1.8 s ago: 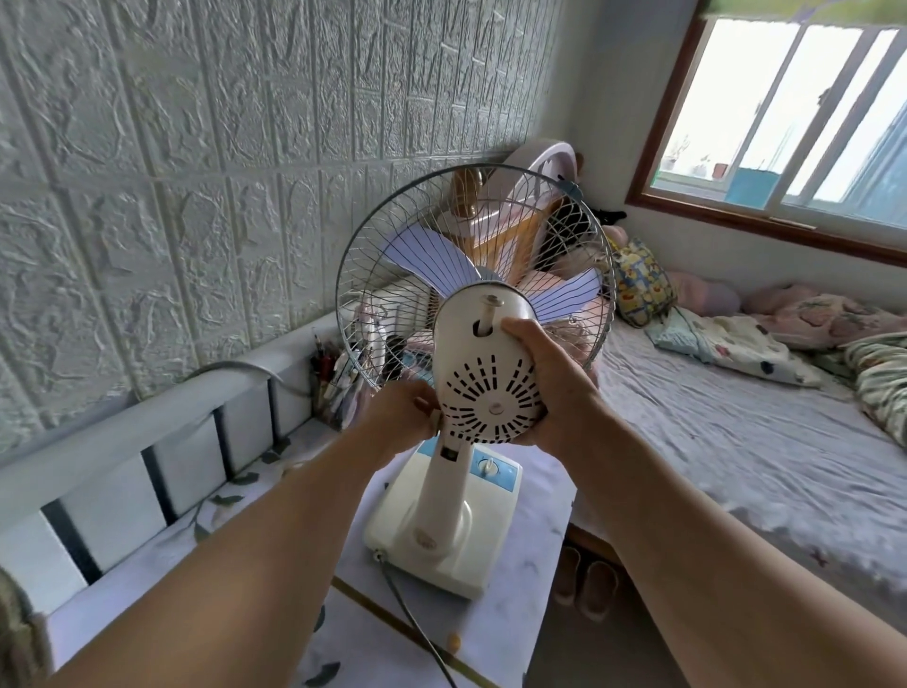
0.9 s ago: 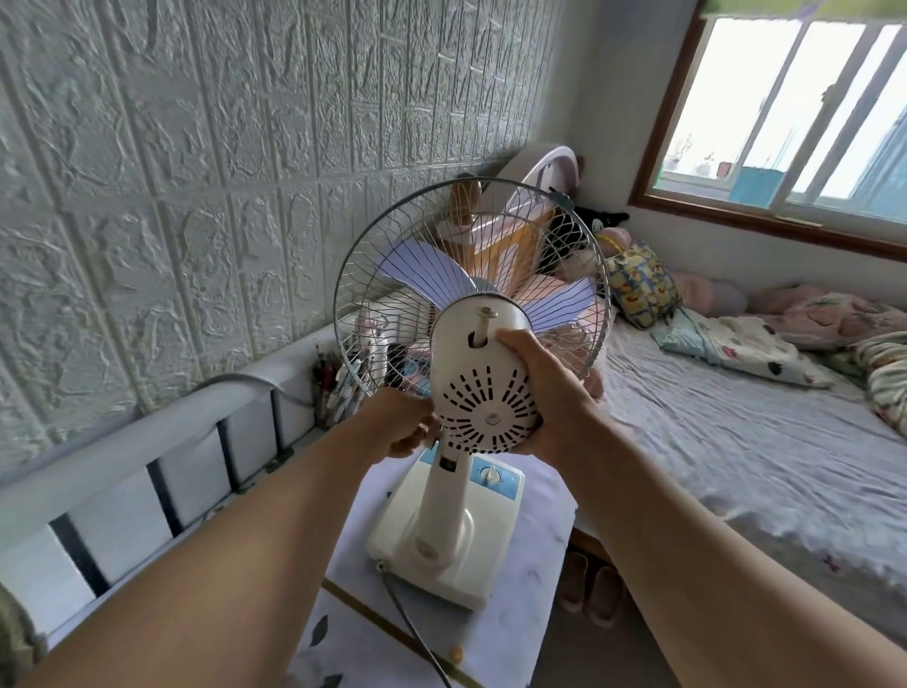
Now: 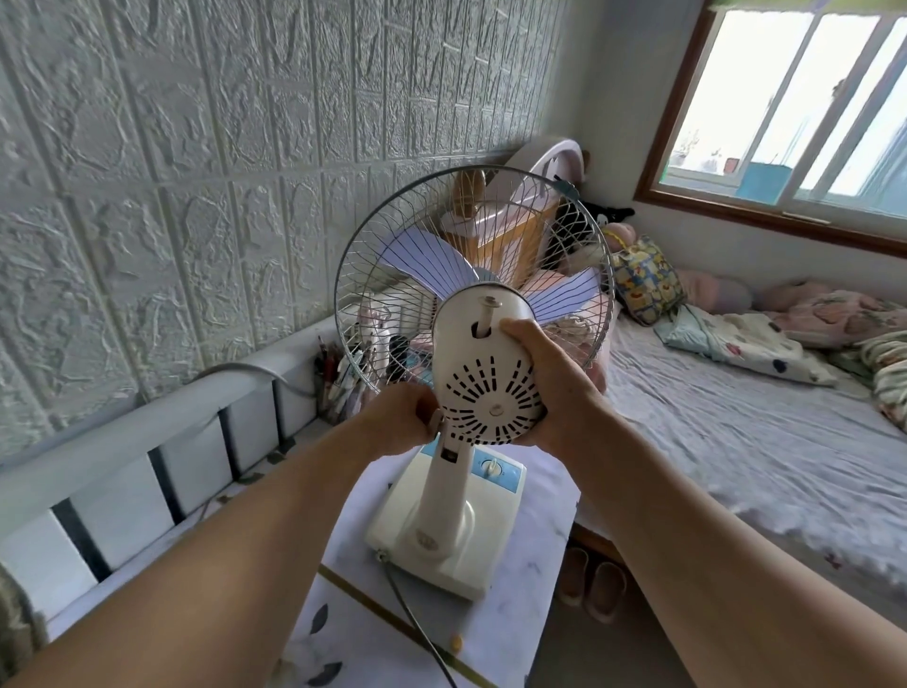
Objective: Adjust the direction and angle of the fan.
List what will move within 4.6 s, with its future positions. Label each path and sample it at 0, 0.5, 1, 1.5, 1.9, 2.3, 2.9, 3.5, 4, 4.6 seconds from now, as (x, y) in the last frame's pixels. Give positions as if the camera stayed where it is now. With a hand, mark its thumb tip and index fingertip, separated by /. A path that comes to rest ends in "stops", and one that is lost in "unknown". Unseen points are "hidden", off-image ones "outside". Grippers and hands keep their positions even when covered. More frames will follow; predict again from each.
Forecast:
white desk fan with blue blades: (479, 355) (480, 355) (480, 355) (483, 352) (483, 350) (483, 361) (460, 358) (445, 357) (446, 379) (453, 391)
left hand: (424, 429)/(434, 428) (430, 406)/(429, 424) (436, 417)/(444, 417) (435, 384)/(437, 393) (439, 395)/(435, 396) (438, 441)/(417, 423) (486, 486)/(426, 464) (437, 491)/(388, 465) (399, 515)/(355, 466) (395, 592)/(322, 566)
right hand: (490, 329)/(481, 354) (491, 329)/(481, 355) (494, 329)/(480, 354) (494, 318)/(481, 350) (528, 314)/(506, 357) (542, 427)/(525, 434) (493, 473)/(505, 453) (494, 500)/(501, 493) (467, 544)/(497, 543) (471, 584)/(501, 557)

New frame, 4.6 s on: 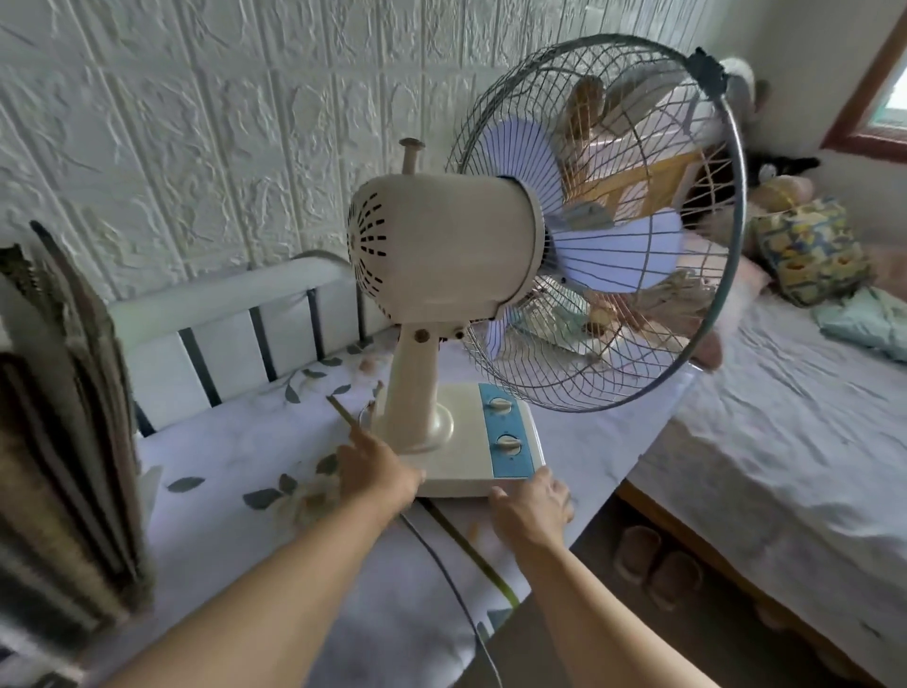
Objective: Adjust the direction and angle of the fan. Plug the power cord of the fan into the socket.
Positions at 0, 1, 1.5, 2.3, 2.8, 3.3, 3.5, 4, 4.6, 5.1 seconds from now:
gray fan power cord: (456, 596) (301, 554) outside outside hidden hidden hidden outside outside outside
left hand: (423, 469)/(365, 432) (270, 628)/(280, 633) outside unknown
right hand: (496, 486)/(536, 475) (380, 577)/(355, 571) outside (355, 416)/(349, 447) unknown

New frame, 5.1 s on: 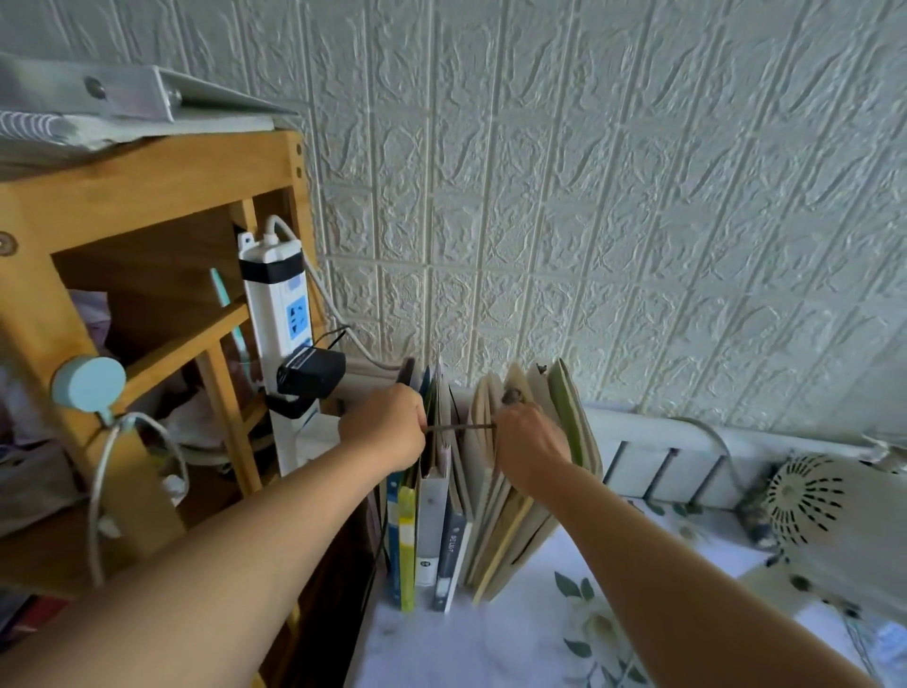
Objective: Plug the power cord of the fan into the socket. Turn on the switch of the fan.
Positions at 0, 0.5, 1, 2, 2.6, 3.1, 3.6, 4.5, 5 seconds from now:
white desk fan with blue blades: (857, 546) (857, 546) (857, 546) (839, 544) (779, 469) (766, 435) (751, 425) (720, 407) (709, 405)
gray fan power cord: (459, 427) (462, 419) outside stops
left hand: (413, 427)/(426, 425) (413, 426)/(417, 402) (493, 477)/(501, 445) outside outside outside/(707, 670) outside/(697, 663) (695, 657)/(672, 623) (691, 649)/(659, 603)
right hand: (519, 433)/(501, 428) (522, 451)/(504, 395) (565, 511)/(573, 453) outside outside outside outside outside/(804, 666) (792, 671)/(793, 652)

